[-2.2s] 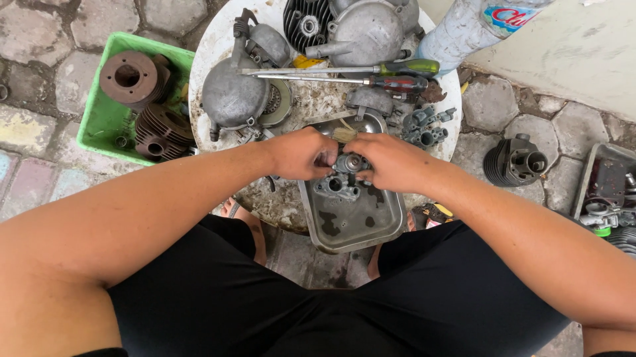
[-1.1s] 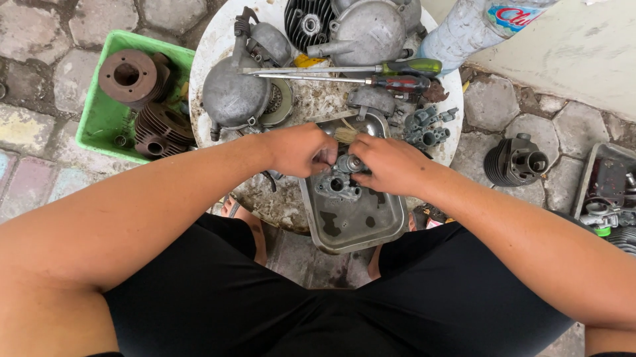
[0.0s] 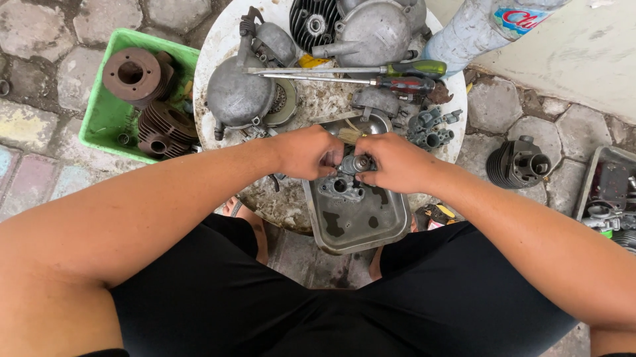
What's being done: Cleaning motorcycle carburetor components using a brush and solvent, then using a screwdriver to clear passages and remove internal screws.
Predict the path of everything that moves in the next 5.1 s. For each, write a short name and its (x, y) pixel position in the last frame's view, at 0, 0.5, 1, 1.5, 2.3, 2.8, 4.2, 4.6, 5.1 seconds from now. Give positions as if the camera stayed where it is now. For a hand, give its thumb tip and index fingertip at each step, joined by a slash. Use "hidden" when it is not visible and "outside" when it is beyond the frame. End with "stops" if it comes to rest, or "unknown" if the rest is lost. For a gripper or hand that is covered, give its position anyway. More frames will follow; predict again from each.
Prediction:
grey metal carburetor body: (345, 179) (345, 179) (344, 178) (345, 178) (344, 177) (344, 178) (351, 162) stops
left hand: (334, 174)/(334, 164) (333, 172)/(334, 165) (334, 170)/(335, 164) (339, 170)/(337, 165) (340, 169)/(340, 164) (339, 170)/(336, 164) (343, 183)/(350, 132) (348, 192)/(351, 149) (347, 189)/(346, 141)
right hand: (363, 175)/(359, 159) (359, 175)/(354, 156) (357, 174)/(351, 154) (358, 175)/(353, 157) (358, 177)/(356, 159) (357, 177)/(355, 159) (352, 188)/(352, 142) (353, 188)/(346, 143) (360, 159)/(355, 152)

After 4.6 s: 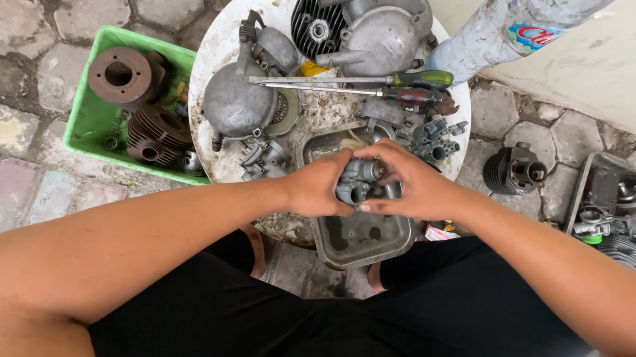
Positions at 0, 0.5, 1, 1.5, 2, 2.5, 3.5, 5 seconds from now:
red-handled screwdriver: (379, 92) (379, 92) (379, 92) (379, 92) (379, 92) (379, 92) (379, 93) (364, 141)
left hand: (357, 213)/(359, 166) (356, 210)/(354, 158) (353, 214)/(350, 163) (351, 213)/(347, 168) (352, 214)/(347, 164) (352, 213)/(349, 163) (360, 205)/(362, 151) (358, 198)/(350, 143)
right hand: (363, 211)/(356, 162) (372, 181)/(366, 175) (379, 187)/(353, 169) (375, 178)/(366, 171) (376, 173)/(366, 169) (374, 176)/(363, 167) (403, 111)/(404, 92) (419, 96)/(416, 73)

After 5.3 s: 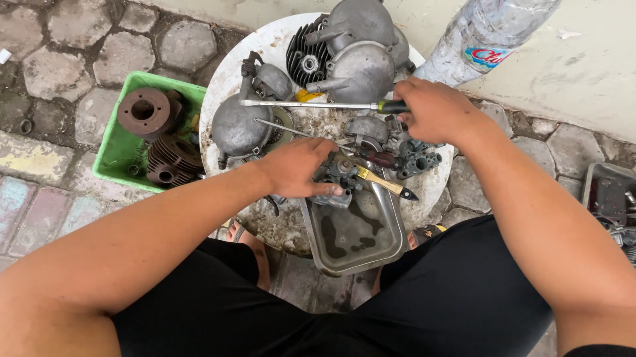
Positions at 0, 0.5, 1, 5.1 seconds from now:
grey metal carburetor body: (337, 181) (334, 184) (332, 196) (336, 184)
long green-handled screwdriver: (372, 106) (428, 98) outside (372, 56)
left hand: (340, 190)/(333, 151) (325, 186)/(334, 158) (301, 126)/(310, 95) (333, 169)/(335, 172)
right hand: (400, 119)/(397, 98) (472, 120)/(473, 93) outside outside

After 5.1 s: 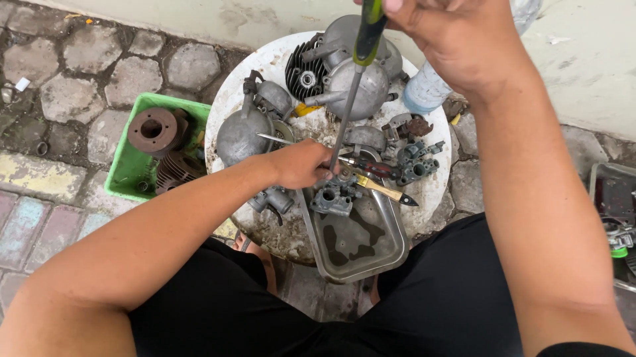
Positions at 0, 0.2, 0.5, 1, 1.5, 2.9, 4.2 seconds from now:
long green-handled screwdriver: (358, 75) (355, 74) (350, 72) (361, 87) (364, 82) (357, 83) (375, 84)
left hand: (331, 180)/(333, 183) (337, 182)/(335, 181) (334, 180)/(333, 182) (341, 176)/(323, 183) (343, 177)/(325, 180) (332, 185)/(335, 182) (333, 220)/(312, 197)

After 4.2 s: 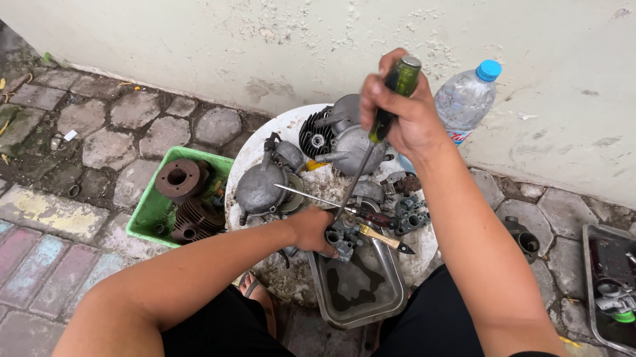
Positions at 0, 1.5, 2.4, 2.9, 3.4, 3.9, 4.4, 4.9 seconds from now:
grey metal carburetor body: (341, 240) (341, 237) (342, 221) (340, 220) (340, 220) (341, 219) (342, 221) (342, 215)
long green-handled screwdriver: (372, 147) (369, 137) (388, 124) (392, 120) (390, 110) (383, 112) (383, 114) (395, 112)
left hand: (337, 259)/(320, 237) (338, 253)/(331, 227) (338, 233)/(325, 219) (335, 232)/(334, 210) (335, 228)/(335, 207) (334, 227)/(331, 212) stops
right hand: (369, 90)/(387, 83) (412, 53)/(373, 65) (441, 50)/(406, 52) (445, 38)/(418, 60) (442, 19)/(410, 45) (407, 35)/(409, 59) (417, 33)/(398, 48) (409, 31)/(414, 59)

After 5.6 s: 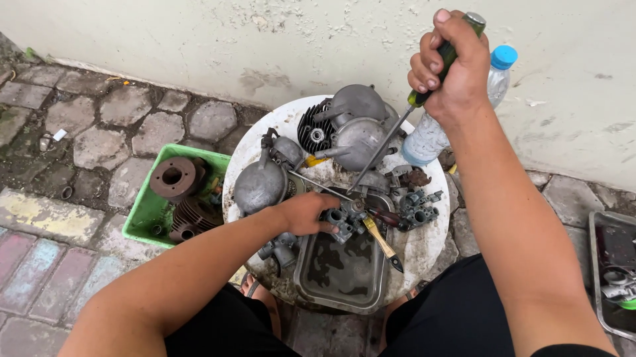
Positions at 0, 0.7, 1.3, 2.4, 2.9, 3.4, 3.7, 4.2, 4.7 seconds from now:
grey metal carburetor body: (343, 221) (347, 222) (355, 231) (346, 220) stops
long green-handled screwdriver: (409, 108) (483, 141) (497, 161) (491, 169) (469, 159) stops
left hand: (337, 232)/(332, 214) (345, 254)/(338, 204) (342, 250)/(342, 227) (340, 247)/(337, 200) (349, 240)/(336, 202) (349, 241)/(337, 203) (349, 243)/(338, 203) stops
right hand: (441, 19)/(438, 45) (585, 72)/(565, 100) (596, 90)/(574, 116) (604, 113)/(561, 136) (577, 105)/(536, 125) (574, 102)/(533, 124) stops

